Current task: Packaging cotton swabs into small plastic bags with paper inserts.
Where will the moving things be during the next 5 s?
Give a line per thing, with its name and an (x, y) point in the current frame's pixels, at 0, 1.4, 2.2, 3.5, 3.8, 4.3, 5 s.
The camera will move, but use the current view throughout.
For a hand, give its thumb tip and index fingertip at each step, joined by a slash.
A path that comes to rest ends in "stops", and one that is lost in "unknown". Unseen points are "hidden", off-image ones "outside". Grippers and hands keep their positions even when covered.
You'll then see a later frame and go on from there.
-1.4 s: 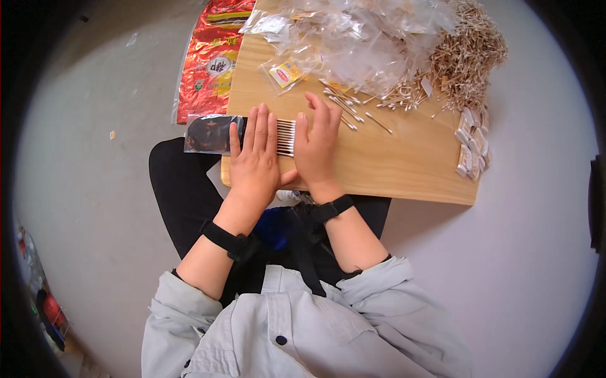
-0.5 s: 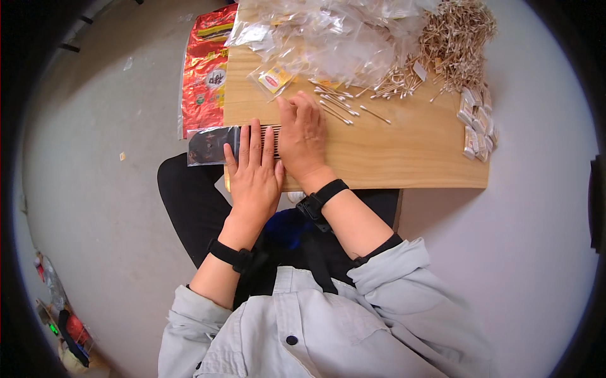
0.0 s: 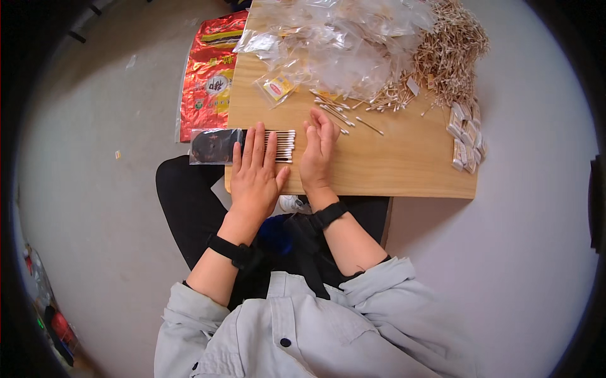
row of cotton swabs: (275, 146) (266, 145) (271, 145) (239, 147) stops
small clear plastic bag: (213, 146) (213, 146) (224, 139) (220, 153) (219, 155) (218, 147) (218, 147)
second bunch of cotton swabs: (336, 113) (336, 113) (336, 113) (336, 113) (336, 113) (336, 113) (325, 131)
left hand: (284, 168)/(273, 131) (290, 181)/(266, 134) (235, 154)/(227, 155) (206, 137)/(210, 139) (214, 137)/(219, 139) (199, 152)/(177, 140) (326, 177)/(321, 139)
right hand: (309, 125)/(310, 110) (283, 121)/(289, 99) (288, 121)/(288, 95) (255, 125)/(258, 98) (254, 126)/(257, 99) (342, 140)/(357, 125) (330, 129)/(335, 123)

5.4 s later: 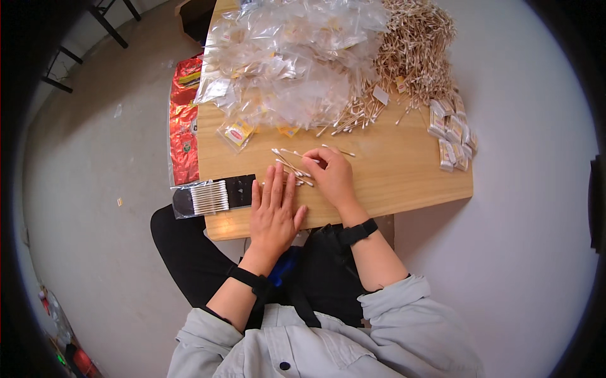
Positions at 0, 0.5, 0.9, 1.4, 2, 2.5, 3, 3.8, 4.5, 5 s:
second bunch of cotton swabs: (293, 171) (286, 176) (293, 173) (290, 178) (297, 184) (306, 185) stops
single cotton swab: (341, 151) (341, 151) (341, 151) (341, 151) (336, 150) (340, 146) (343, 141) (310, 165) hidden hidden
right hand: (304, 160)/(306, 157) (305, 170)/(300, 165) (318, 176)/(317, 163) (310, 181)/(311, 176) (346, 159)/(350, 154) (348, 141)/(349, 129) (348, 146)/(352, 136) (344, 149)/(345, 144) (319, 166)/(314, 160) (334, 154)/(335, 149)

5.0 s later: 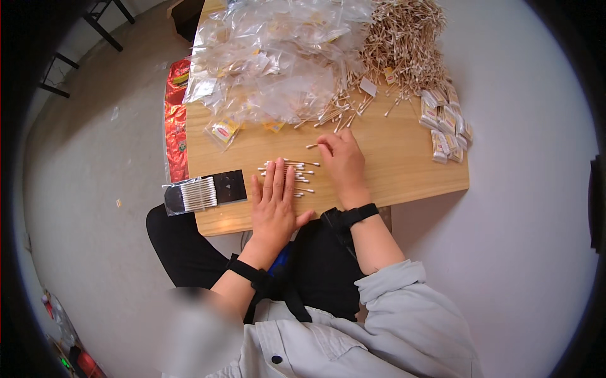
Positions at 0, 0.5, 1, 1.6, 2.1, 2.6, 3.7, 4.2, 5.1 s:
second bunch of cotton swabs: (293, 177) (292, 176) (290, 177) (283, 177) (277, 181) (276, 176) (259, 184) stops
left hand: (310, 212)/(289, 167) (313, 215)/(286, 165) (299, 222)/(288, 162) (296, 206)/(269, 156) (283, 204)/(257, 158) (294, 206)/(263, 165) (249, 222)/(225, 183) (229, 218)/(206, 188) (216, 217)/(196, 194)
right hand: (321, 147)/(322, 143) (310, 146)/(308, 142) (323, 159)/(317, 143) (320, 151)/(311, 136) (321, 156)/(308, 142) (307, 151)/(299, 136) (270, 136)/(281, 120) (273, 142)/(282, 125) (275, 146)/(275, 135)

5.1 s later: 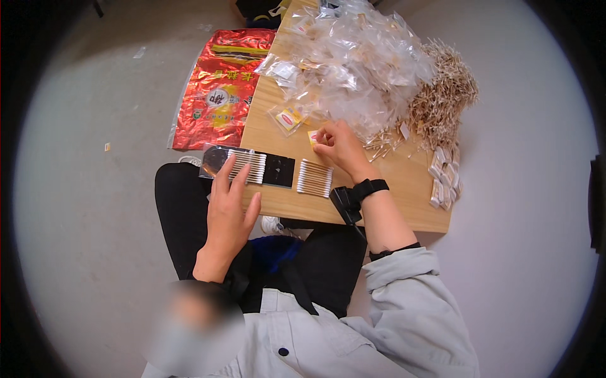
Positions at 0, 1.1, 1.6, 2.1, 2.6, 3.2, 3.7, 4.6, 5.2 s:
yellow paper insert: (316, 139) (295, 172) (260, 199) (254, 203) (272, 165) (255, 167) stops
left hand: (254, 195)/(247, 165) (265, 199)/(261, 185) (255, 200)/(250, 196) (252, 205)/(247, 203) (206, 146)/(195, 142) (223, 145)/(224, 147) (220, 155)/(224, 159) (228, 158)/(226, 160) (232, 160)/(227, 163)
right hand: (317, 150)/(320, 140) (284, 182)/(285, 169) (252, 207)/(251, 197) (258, 204)/(260, 200) (277, 165)/(282, 155) (266, 167)/(269, 157) (267, 167)/(270, 160) stops

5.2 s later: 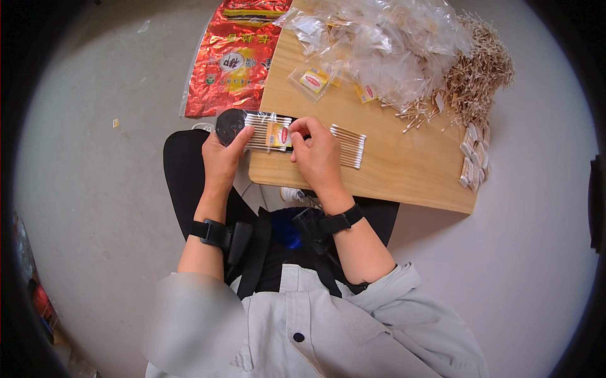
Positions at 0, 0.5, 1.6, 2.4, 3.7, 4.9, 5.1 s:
row of cotton swabs: (261, 131) (260, 132) (254, 132) (254, 131) stops
yellow paper insert: (278, 135) (272, 135) (268, 136) (266, 136) (264, 136) stops
left hand: (250, 127)/(245, 130) (250, 127)/(245, 129) (236, 123)/(243, 130) (240, 108)/(243, 114) (235, 108)/(243, 116) (354, 186)/(345, 132) unknown
right hand: (294, 132)/(294, 130) (286, 131)/(295, 126) (284, 121)/(298, 100) (281, 121)/(294, 100) (280, 121)/(291, 101) (375, 143)/(381, 135) (354, 133)/(360, 131)

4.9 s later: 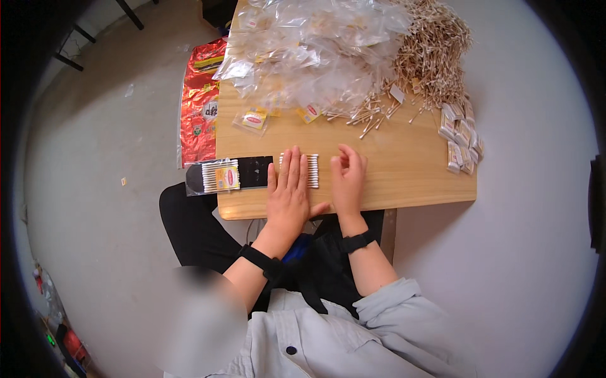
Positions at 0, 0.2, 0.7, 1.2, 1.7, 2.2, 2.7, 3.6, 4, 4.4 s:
small clear plastic bag: (209, 177) (209, 177) (209, 177) (209, 177) (209, 177) (209, 177) (222, 177) stops
second bunch of cotton swabs: (301, 171) (300, 171) (297, 171) (276, 170) (269, 170) (266, 172) (265, 172) (254, 174) stops
yellow paper insert: (226, 178) (226, 178) (226, 178) (226, 178) (226, 178) (226, 178) (237, 179) stops
right hand: (337, 157)/(342, 147) (314, 153)/(321, 149) (308, 157)/(309, 143) (288, 152)/(296, 128) (285, 148)/(286, 124) (279, 147)/(282, 124) (284, 147)/(284, 124) (271, 148)/(268, 126) (263, 149)/(261, 122) (270, 151)/(274, 129)

